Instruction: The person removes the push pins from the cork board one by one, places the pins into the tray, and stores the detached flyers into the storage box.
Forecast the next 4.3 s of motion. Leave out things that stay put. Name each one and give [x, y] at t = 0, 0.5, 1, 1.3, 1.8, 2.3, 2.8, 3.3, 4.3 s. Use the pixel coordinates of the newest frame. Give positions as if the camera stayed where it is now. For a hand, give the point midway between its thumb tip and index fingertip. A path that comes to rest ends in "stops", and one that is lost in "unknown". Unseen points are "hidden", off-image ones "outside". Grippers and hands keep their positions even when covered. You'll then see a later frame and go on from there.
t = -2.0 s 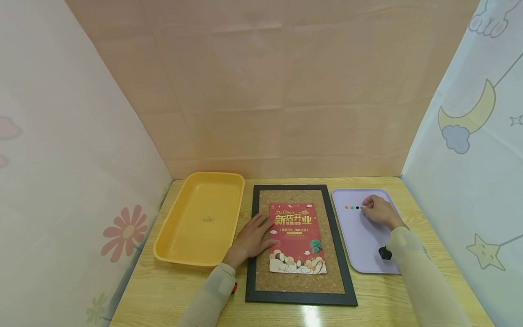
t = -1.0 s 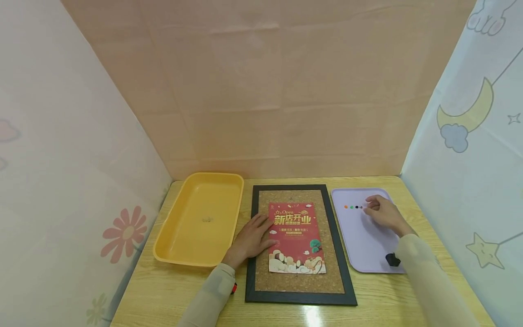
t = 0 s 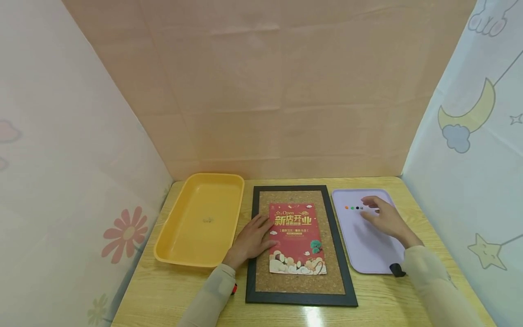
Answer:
right hand: [368, 207] [361, 209] [352, 215] [348, 218] [340, 220] [335, 225] [330, 228] [324, 231] [321, 229]

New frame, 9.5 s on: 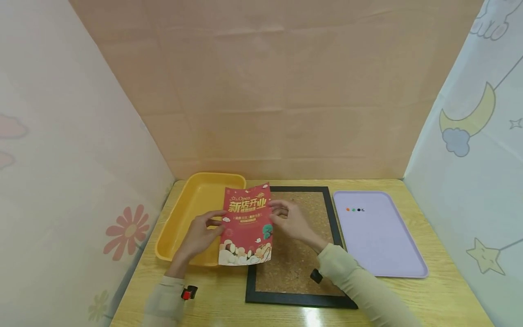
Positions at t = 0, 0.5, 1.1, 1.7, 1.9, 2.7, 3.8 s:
red flyer with gold lettering: [247, 226] [237, 221] [230, 217] [220, 216] [217, 216] [207, 212] [203, 215]
left hand: [229, 222] [219, 218] [213, 214] [204, 211] [202, 211] [193, 208] [188, 210]
right hand: [271, 212] [263, 210] [256, 208] [246, 207] [243, 207] [231, 206] [225, 209]

